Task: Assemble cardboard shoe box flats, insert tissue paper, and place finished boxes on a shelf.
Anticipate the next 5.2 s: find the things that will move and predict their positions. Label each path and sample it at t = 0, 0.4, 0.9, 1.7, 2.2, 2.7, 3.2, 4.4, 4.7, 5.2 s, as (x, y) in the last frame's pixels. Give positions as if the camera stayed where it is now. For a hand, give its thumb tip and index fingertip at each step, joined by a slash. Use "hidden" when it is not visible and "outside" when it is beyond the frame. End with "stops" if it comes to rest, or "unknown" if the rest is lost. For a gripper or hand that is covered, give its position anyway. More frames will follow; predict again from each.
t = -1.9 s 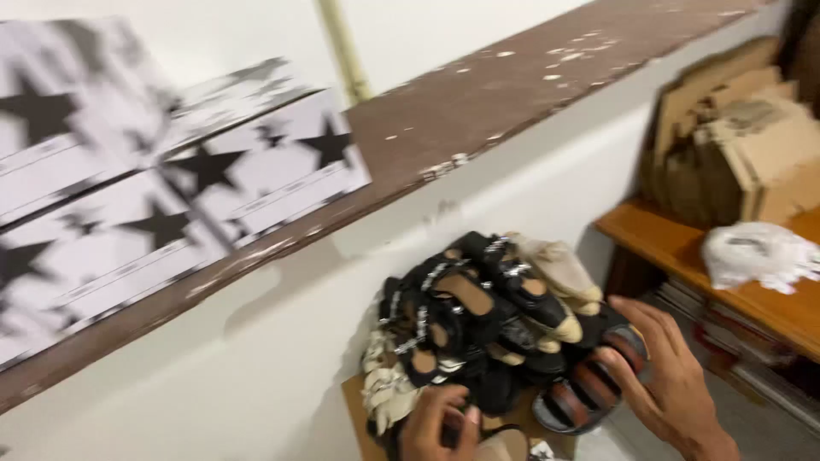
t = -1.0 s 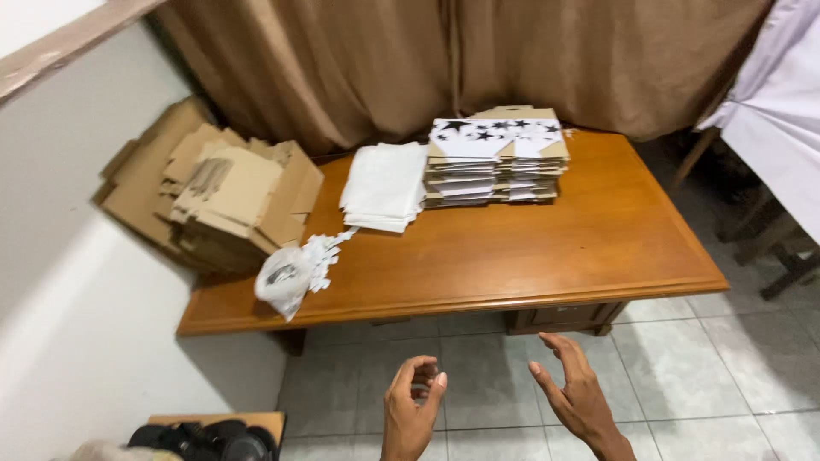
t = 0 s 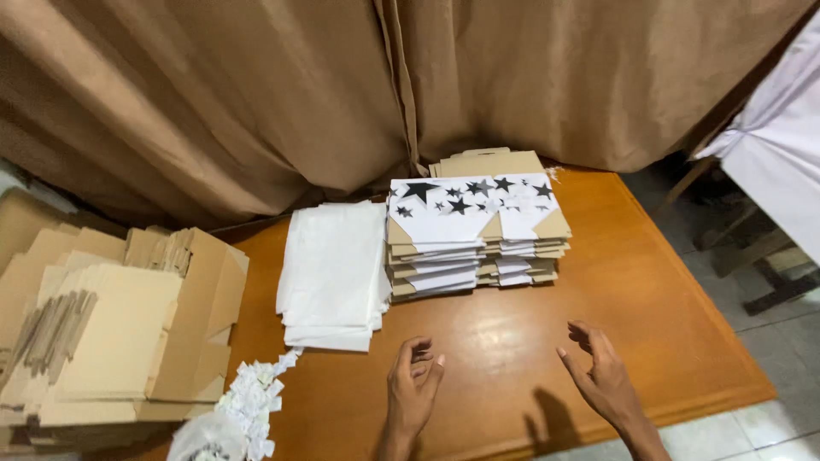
star-patterned cardboard shoe box: (475, 209) (475, 209) (457, 217) (462, 214) (484, 226) (508, 240) (502, 282) (480, 345) (487, 370) (477, 376)
left hand: (441, 356)/(429, 340) (431, 261)/(423, 255) (444, 242)/(436, 220) (448, 254)/(433, 226) (446, 300)/(436, 309) (453, 336)/(416, 331) (409, 316)/(377, 294) (375, 355)/(362, 339) (395, 390)/(384, 365) (399, 407)/(405, 362)
right hand: (562, 351)/(574, 325) (508, 255)/(516, 236) (490, 236)/(497, 208) (515, 214)/(513, 209) unknown

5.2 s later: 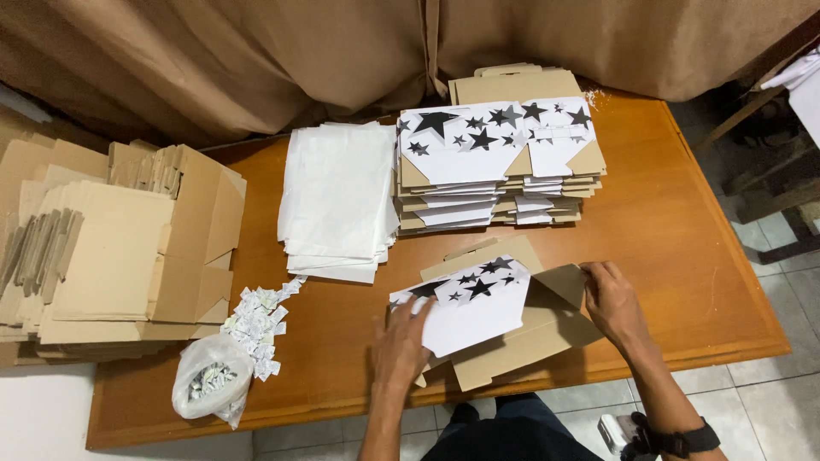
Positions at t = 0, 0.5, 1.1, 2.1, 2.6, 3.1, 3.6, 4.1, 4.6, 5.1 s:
star-patterned cardboard shoe box: (493, 311) (498, 310) (503, 301) (486, 315) (470, 311) (471, 315) (484, 316) (477, 325) (465, 324) (453, 310)
left hand: (414, 340)/(422, 299) (442, 325)/(458, 293) (423, 327)/(423, 310) (471, 336)/(462, 283) (482, 356)/(469, 300) (470, 343)/(456, 303) (451, 324)/(440, 313) (427, 281)/(418, 264) (410, 277)/(403, 289) (384, 298)/(390, 322)
right hand: (587, 277)/(583, 265) (570, 323)/(594, 332) (565, 297)/(568, 258) (496, 324)/(516, 279) (477, 318)/(487, 278) (478, 316)/(483, 283) (489, 310)/(482, 274) (508, 297)/(503, 275) (520, 375)/(513, 309) (513, 380)/(506, 293)

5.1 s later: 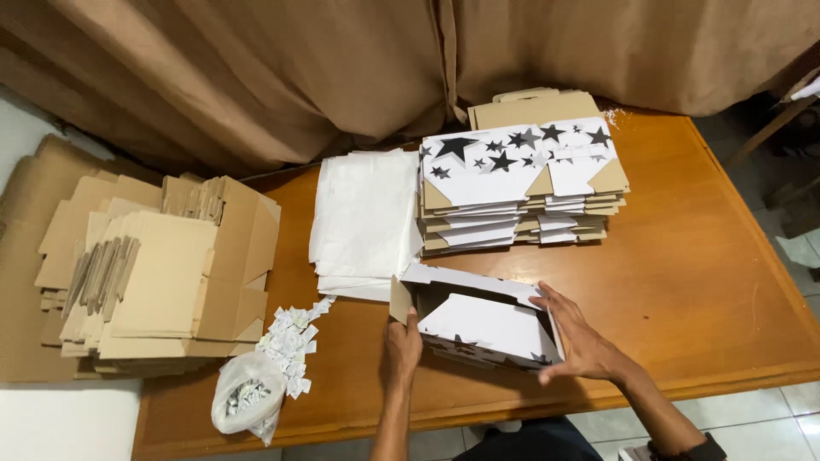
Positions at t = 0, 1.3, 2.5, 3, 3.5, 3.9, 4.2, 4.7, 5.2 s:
star-patterned cardboard shoe box: (479, 320) (488, 327) (496, 329) (497, 333) (496, 333) (495, 332) (489, 331) (512, 289) (501, 293)
left hand: (410, 311)/(416, 334) (446, 363)/(435, 317) (480, 369)/(452, 323) (467, 370)/(461, 336) (479, 386)/(464, 344) (466, 352)/(427, 314) (461, 351)/(435, 331) (452, 346)/(403, 301) (472, 342)/(433, 307)
right hand: (544, 388)/(531, 301) (529, 349)/(536, 286) (540, 366)/(536, 325) (540, 370)/(535, 327) (537, 369)/(536, 330) (542, 354)/(538, 330) (534, 347)/(553, 302) (592, 316)/(597, 280) (557, 327)/(576, 306)

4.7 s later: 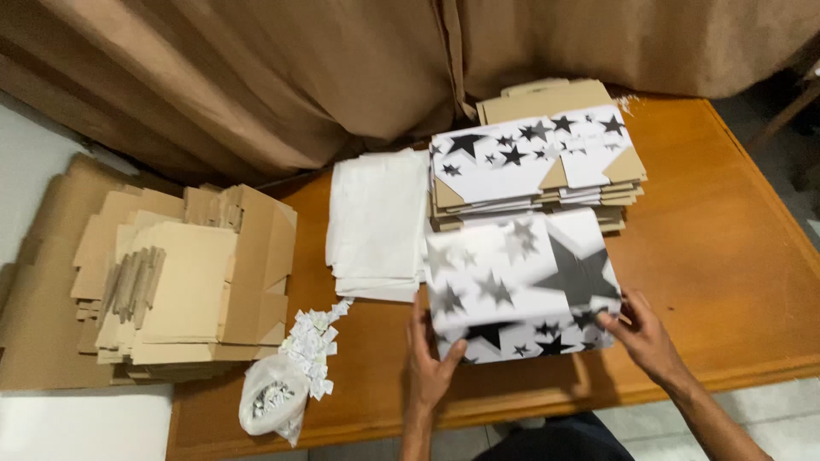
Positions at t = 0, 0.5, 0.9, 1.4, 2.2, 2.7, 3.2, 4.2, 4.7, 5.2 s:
star-patterned cardboard shoe box: (523, 284) (513, 288) (511, 309) (538, 310) (543, 297) (545, 297) (580, 300) (537, 305) stops
white tissue paper sheet: (379, 223) (379, 223) (379, 223) (379, 223) (379, 223) (379, 223) (379, 223) (379, 223) (344, 229) (299, 224)
left hand: (462, 343)/(413, 298) (484, 338)/(444, 304) (438, 285)/(437, 277) (547, 367)/(539, 346) (464, 306)/(462, 293) (484, 340)/(470, 323) (487, 336)/(472, 332) (358, 288)/(357, 271) (352, 282)/(353, 277) (300, 288)/(295, 274)
right hand: (606, 311)/(611, 274) (572, 322)/(591, 300) (581, 335)/(587, 332) (556, 403)/(586, 316) (615, 279)/(615, 272) (603, 302)/(606, 282) (591, 322)/(596, 306) (378, 294)/(381, 274) (374, 284)/(372, 279) (384, 289)/(400, 255)

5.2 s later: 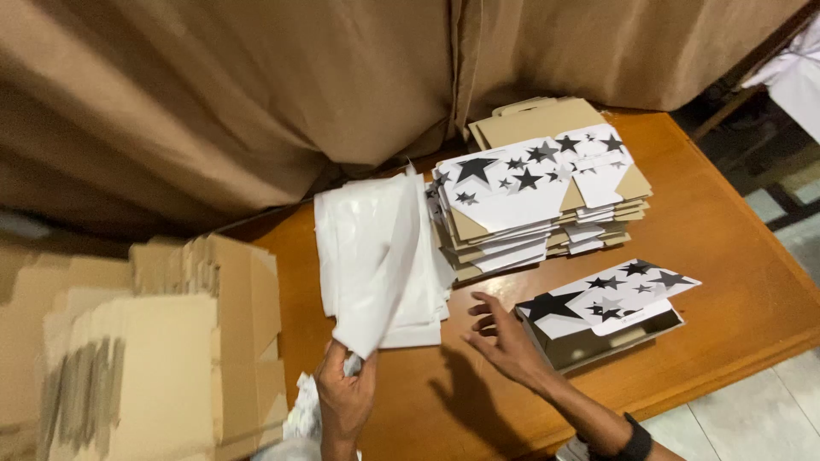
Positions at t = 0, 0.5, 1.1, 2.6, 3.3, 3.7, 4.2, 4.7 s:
white tissue paper sheet: (374, 266) outside outside (616, 336) (608, 333) (602, 319) (592, 309) (599, 300)
left hand: (373, 346)/(363, 328) outside/(544, 457) (693, 445)/(709, 418) (541, 333)/(531, 315) (537, 330)/(521, 338) (527, 335)/(514, 340) (540, 313)/(514, 306) (585, 328)/(557, 297)
right hand: (464, 335)/(474, 294) (663, 417)/(596, 383) (723, 416)/(673, 439) (662, 290)/(654, 278) (654, 289)/(658, 276) (666, 282)/(675, 277) (633, 326)/(638, 292) (611, 320)/(605, 278)

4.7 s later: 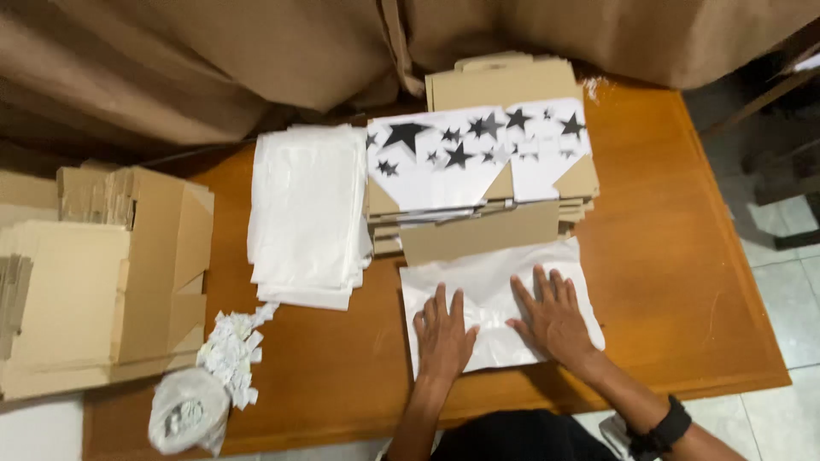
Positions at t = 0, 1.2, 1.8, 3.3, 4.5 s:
white tissue paper sheet: (497, 305) (488, 321) (490, 317) (514, 322) (514, 322)
left hand: (476, 329)/(457, 292) (459, 345)/(458, 296) (470, 339)/(464, 296) (354, 401)/(335, 357) (261, 360)/(259, 355)
right hand: (508, 325)/(516, 281) (523, 327)/(506, 289) (527, 324)/(510, 290) (410, 371)/(402, 326) (261, 357)/(243, 345)

